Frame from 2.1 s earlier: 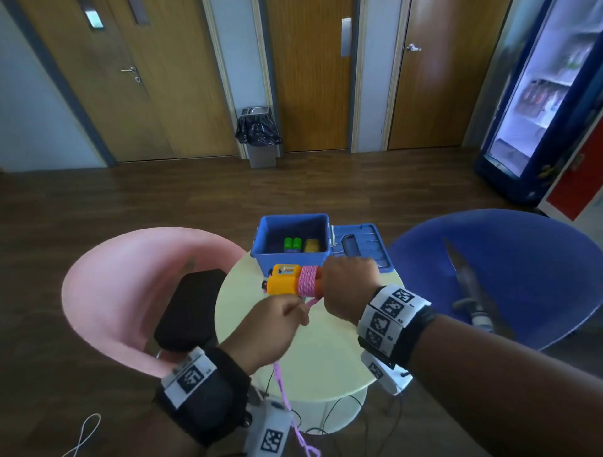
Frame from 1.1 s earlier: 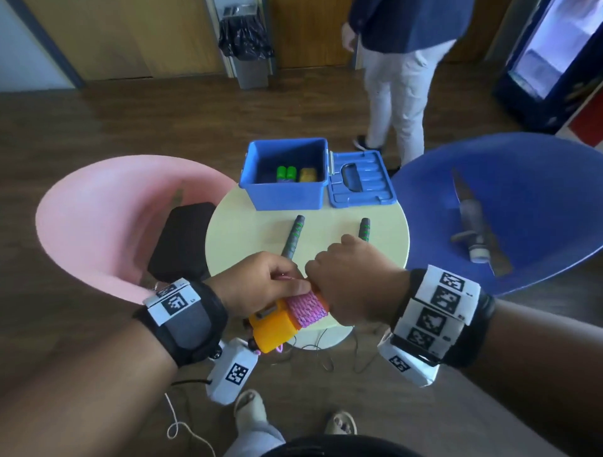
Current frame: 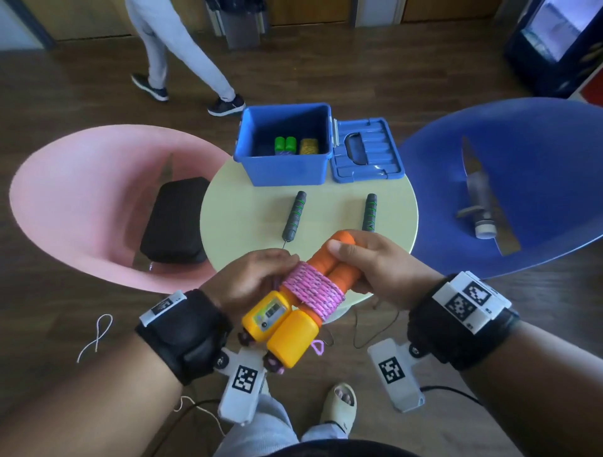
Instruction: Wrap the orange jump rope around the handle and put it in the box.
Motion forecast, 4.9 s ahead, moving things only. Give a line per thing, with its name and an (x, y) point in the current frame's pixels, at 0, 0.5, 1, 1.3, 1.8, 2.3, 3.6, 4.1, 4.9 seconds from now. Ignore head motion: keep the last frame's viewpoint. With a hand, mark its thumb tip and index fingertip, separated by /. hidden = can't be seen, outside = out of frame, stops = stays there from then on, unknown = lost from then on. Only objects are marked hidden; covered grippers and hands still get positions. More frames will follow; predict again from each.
orange-handled jump rope with pink cord: (310, 292) (266, 237) (263, 212) (278, 191) (293, 162) (293, 177) (163, 111) (163, 76) (304, 45)
left hand: (305, 262)/(296, 275) (280, 239)/(284, 250) (284, 232)/(293, 249) (296, 217)/(314, 224) (307, 200)/(297, 218) (287, 139)/(269, 160) (144, 69)/(121, 82) (143, 10)/(156, 39) (329, 81)/(339, 98)
right hand: (324, 245)/(328, 264) (301, 192)/(285, 219) (311, 179)/(300, 203) (328, 164)/(313, 189) (308, 139)/(334, 148) (278, 101)/(309, 118) (162, 51)/(192, 62) outside/(192, 27) outside/(343, 22)

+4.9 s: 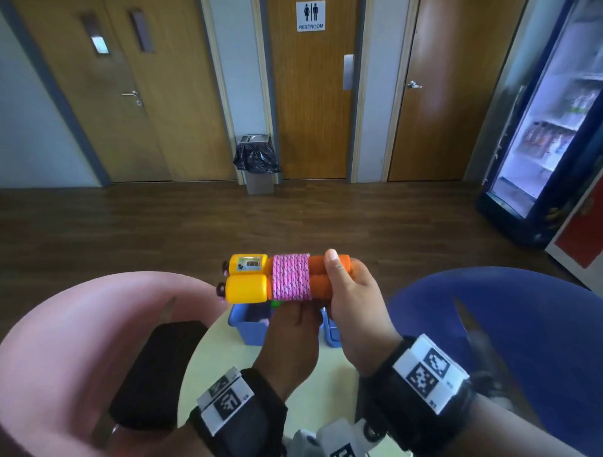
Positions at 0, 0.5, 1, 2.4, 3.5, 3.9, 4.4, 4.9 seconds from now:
orange-handled jump rope with pink cord: (289, 277) (267, 276) (215, 315) (140, 289) (163, 285) (150, 292) (122, 298) (159, 301)
left hand: (310, 299)/(320, 313) (282, 303)/(270, 323) (217, 286)/(211, 304) (102, 255)/(126, 280) (142, 261)/(134, 288) (129, 270)/(121, 283) (87, 264)/(152, 263) (149, 271)/(173, 287)
right hand: (329, 249)/(320, 265) (280, 259)/(299, 263) (212, 270)/(239, 279) (142, 276)/(112, 303) (147, 288)/(163, 284) (136, 286)/(147, 293) (113, 281)/(97, 309) (130, 264)/(166, 288)

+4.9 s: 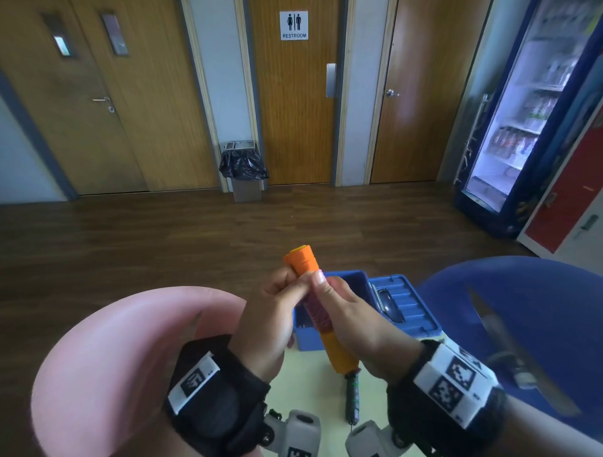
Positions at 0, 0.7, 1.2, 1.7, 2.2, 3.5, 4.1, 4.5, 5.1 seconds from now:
orange-handled jump rope with pink cord: (318, 307) (326, 315) (338, 326) (346, 375) (379, 413) outside outside (567, 455) (575, 453)
left hand: (313, 277)/(311, 293) (300, 295)/(293, 314) (313, 305)/(308, 317) (332, 342)/(323, 364) (344, 392)/(344, 397) (582, 436)/(574, 435) (558, 428)/(536, 449) (539, 402)/(527, 424) (542, 396)/(525, 410)
right hand: (310, 271)/(304, 295) (330, 276)/(302, 323) (339, 290)/(315, 327) (340, 341)/(333, 362) (374, 381)/(364, 401) outside (561, 415)/(516, 429) (556, 396)/(524, 408) (547, 395)/(526, 406)

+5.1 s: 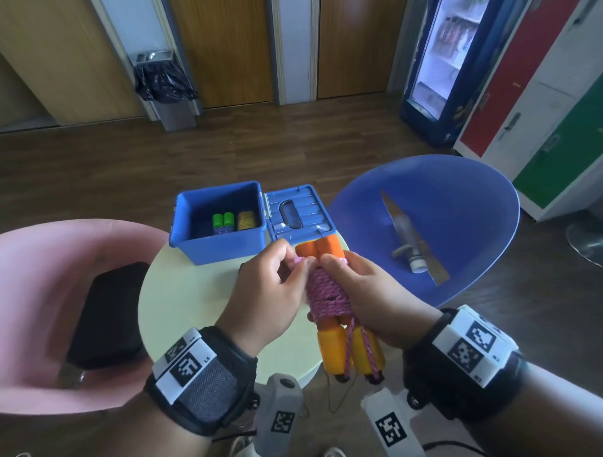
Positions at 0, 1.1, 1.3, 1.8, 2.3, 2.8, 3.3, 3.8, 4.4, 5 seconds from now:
orange-handled jump rope with pink cord: (333, 300) (332, 269) (333, 270) (334, 265) (337, 262) (325, 252) (320, 247) (317, 245) (318, 239) (317, 245)
left hand: (312, 258)/(295, 272) (308, 239)/(306, 241) (308, 248)/(308, 249) (302, 253)/(312, 248) (307, 239)/(295, 230) (297, 236)/(296, 224) (290, 222)/(290, 218) (287, 219)/(297, 220) (289, 221)/(298, 223) (292, 227)/(294, 223)
right hand: (319, 256)/(313, 270) (326, 295)/(311, 261) (324, 297)/(318, 255) (328, 286)/(320, 251) (332, 285)/(323, 257) (325, 273)/(320, 241) (321, 270)/(313, 234) (318, 269)/(310, 233) (316, 260)/(311, 232) (307, 264)/(307, 252)

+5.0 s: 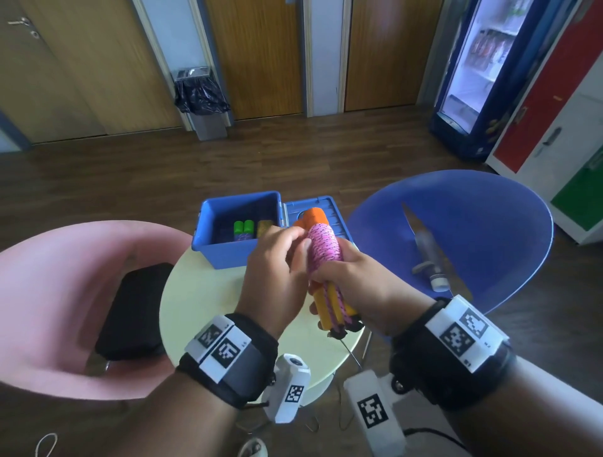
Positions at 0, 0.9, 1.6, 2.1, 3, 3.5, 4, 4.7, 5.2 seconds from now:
orange-handled jump rope with pink cord: (325, 257) (316, 268) (240, 290) (156, 243) (160, 225) hidden hidden hidden hidden
left hand: (302, 239)/(304, 235) (293, 251)/(297, 266) (230, 235)/(230, 246) (163, 199)/(152, 218) (134, 199)/(152, 221) unknown
right hand: (314, 275)/(315, 263) (311, 283)/(310, 273) (238, 309)/(236, 309) (146, 259)/(146, 266) (167, 224)/(189, 204) unknown

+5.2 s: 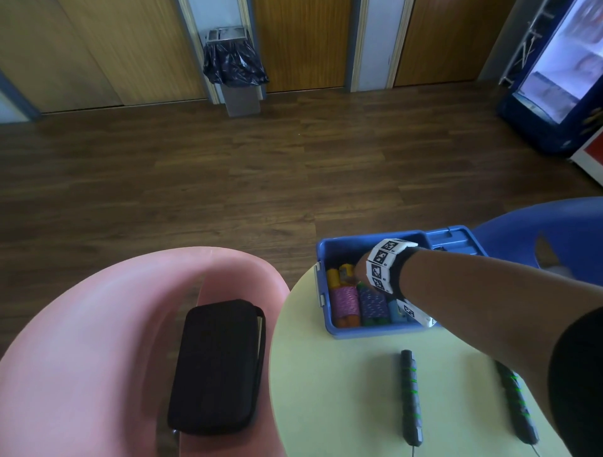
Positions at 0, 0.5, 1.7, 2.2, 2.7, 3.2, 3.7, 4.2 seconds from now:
blue plastic box: (375, 284) (375, 284) hidden hidden hidden hidden hidden (385, 322)

